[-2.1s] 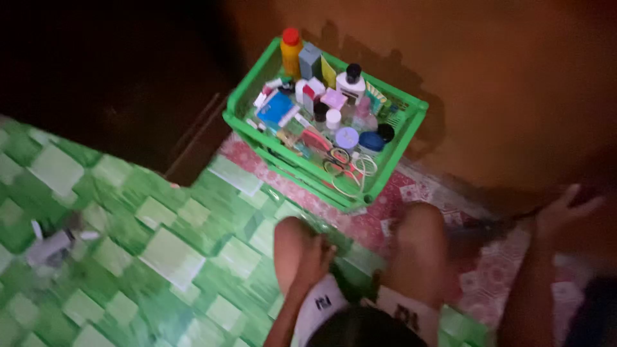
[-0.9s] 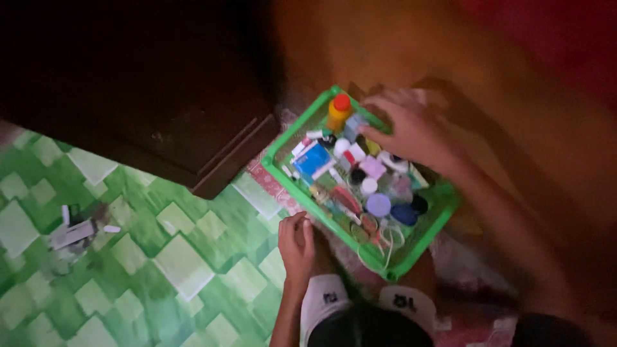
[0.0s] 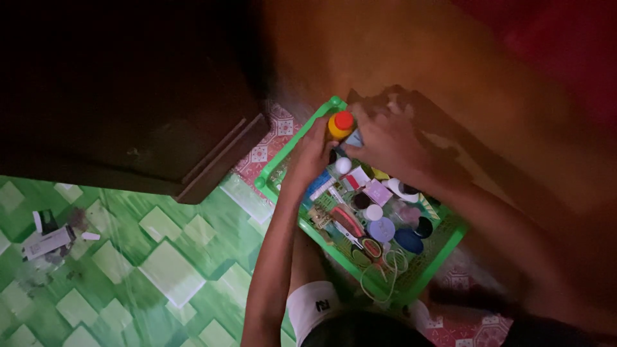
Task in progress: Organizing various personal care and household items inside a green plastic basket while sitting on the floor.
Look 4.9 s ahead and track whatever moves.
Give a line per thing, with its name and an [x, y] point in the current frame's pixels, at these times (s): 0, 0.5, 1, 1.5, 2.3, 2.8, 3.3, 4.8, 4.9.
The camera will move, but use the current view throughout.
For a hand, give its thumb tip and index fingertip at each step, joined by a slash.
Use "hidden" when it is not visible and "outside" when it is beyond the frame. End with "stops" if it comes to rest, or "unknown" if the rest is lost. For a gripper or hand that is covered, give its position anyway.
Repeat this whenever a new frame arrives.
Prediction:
white bottle with black cap: [402, 190] [402, 190] [402, 190] [402, 190] [402, 190] [403, 174] [396, 179] [416, 194] [410, 188]
teal squeeze tube: [428, 207] [428, 207] [428, 207] [428, 207] hidden hidden hidden [451, 206] [449, 205]
small gray box: [354, 139] [366, 145] stops
left hand: [336, 143]/[330, 116] [326, 143]/[317, 121] [350, 176]/[348, 159] [356, 186]/[358, 171] [371, 191]/[371, 180] [364, 200]/[364, 184] [407, 194]/[399, 169] [423, 199]/[423, 179] [415, 194]/[411, 179]
right hand: [345, 146]/[355, 109] [363, 156]/[386, 125] [388, 153]/[392, 152] [383, 161]/[392, 159] [421, 206]/[430, 179] [410, 190]/[416, 172] [429, 202]/[439, 200] [463, 198]/[470, 194] [460, 198]/[467, 192]

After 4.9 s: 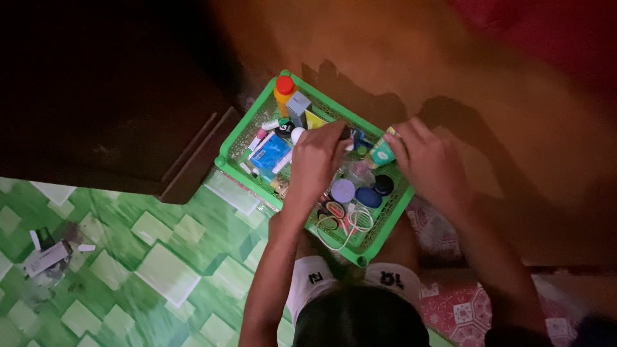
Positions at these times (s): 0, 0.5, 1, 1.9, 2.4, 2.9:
white bottle with black cap: [344, 140] [338, 141] [332, 143] hidden hidden hidden
teal squeeze tube: [383, 150] [380, 148] [356, 133] [352, 131] [358, 140] [366, 145]
left hand: [350, 144]/[344, 131] [358, 151]/[355, 127] [359, 135]/[352, 121] [351, 133]/[345, 118] [356, 140]/[351, 125] [362, 148]/[365, 131]
right hand: [387, 140]/[395, 135] [381, 141]/[389, 138] [409, 126]/[399, 121] [366, 159]/[358, 148] [368, 164]/[347, 154] [379, 164]/[385, 152]

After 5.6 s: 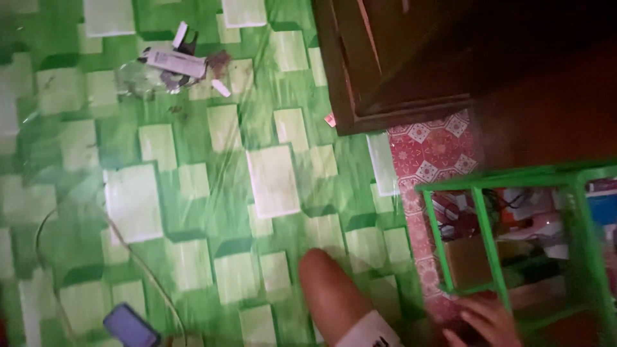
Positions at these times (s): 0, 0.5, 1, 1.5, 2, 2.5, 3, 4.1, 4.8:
smartphone: [131, 328] [131, 328] [225, 280] [336, 264] [345, 276] [337, 294] [352, 292] stops
right hand: [446, 333]/[464, 315] [409, 318]/[429, 292] outside outside outside outside outside outside outside

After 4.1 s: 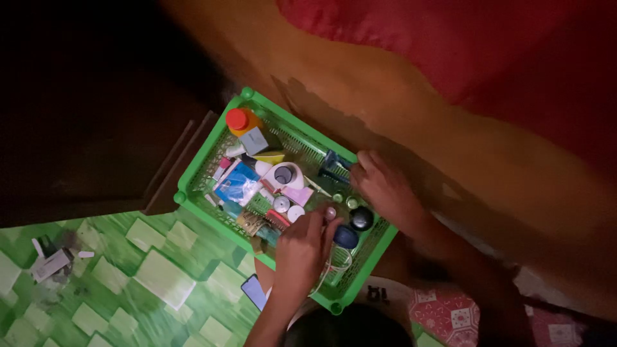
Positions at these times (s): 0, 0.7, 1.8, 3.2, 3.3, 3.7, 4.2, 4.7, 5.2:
black round-lidded container: [361, 219] [361, 219] [361, 219] [317, 124] [314, 128] [273, 123] [283, 134] stops
left hand: [339, 221]/[328, 209] [316, 252]/[311, 243] [308, 271]/[302, 258] [253, 179]/[245, 159] [254, 180]/[249, 158] [254, 189]/[252, 164] [236, 209]/[233, 196] [259, 250]/[254, 241] [274, 288]/[271, 276]
right hand: [357, 183]/[362, 178] [363, 188]/[364, 177] [354, 237]/[359, 214] [294, 134]/[310, 126] [288, 139]/[300, 132] [280, 131]/[271, 109] [305, 136]/[304, 119] [340, 254]/[353, 232] [294, 300]/[304, 282]

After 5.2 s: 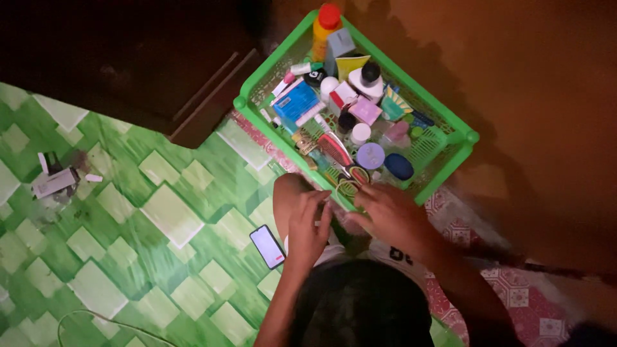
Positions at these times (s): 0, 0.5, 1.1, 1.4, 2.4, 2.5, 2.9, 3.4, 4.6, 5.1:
blue pack of cotton swabs: [298, 103] [298, 103] [298, 103] [298, 103] [302, 100] [296, 100] [303, 123] outside [353, 20] [345, 20]
left hand: [329, 205]/[328, 193] [327, 210]/[326, 202] [320, 200]/[319, 192] [307, 179]/[304, 174] [297, 111]/[286, 97] [288, 110]/[278, 96] [300, 139]/[294, 104] [299, 59]/[291, 41] [273, 70]/[277, 42] [262, 94]/[262, 84]
right hand: [350, 219]/[360, 204] [342, 179]/[342, 174] [304, 148]/[317, 145] [302, 146]/[316, 142] [317, 160]/[328, 131] [322, 161]/[327, 132] [339, 134]/[327, 127] [384, 6]/outside [356, 36]/[360, 23] [352, 34]/[357, 16]

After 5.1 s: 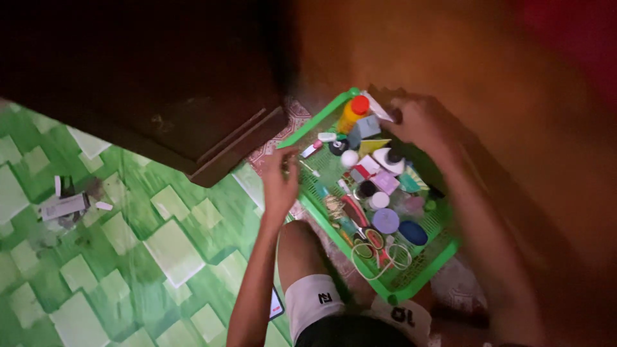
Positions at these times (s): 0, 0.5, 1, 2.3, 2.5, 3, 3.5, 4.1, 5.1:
blue pack of cotton swabs: [377, 107] [365, 96] [354, 99] [345, 110] stops
small black container with white lettering: [338, 147] [338, 147] [338, 147] [338, 147] [338, 147] [335, 147] [331, 147] [402, 112] [430, 143]
left hand: [293, 159]/[294, 150] [327, 142]/[327, 129] [347, 118]/[340, 95] [332, 158]/[333, 151] [329, 157]/[331, 145] [336, 153]/[344, 140] [318, 153]/[322, 142] [385, 126]/[384, 103] [334, 143]/[331, 142]
right hand: [383, 121]/[389, 106] [384, 94]/[380, 84] [365, 104]/[365, 83] [376, 167]/[380, 142] [398, 176]/[404, 153] [425, 183]/[432, 163] [427, 186]/[433, 167] [402, 129]/[401, 113] [414, 145]/[413, 138]

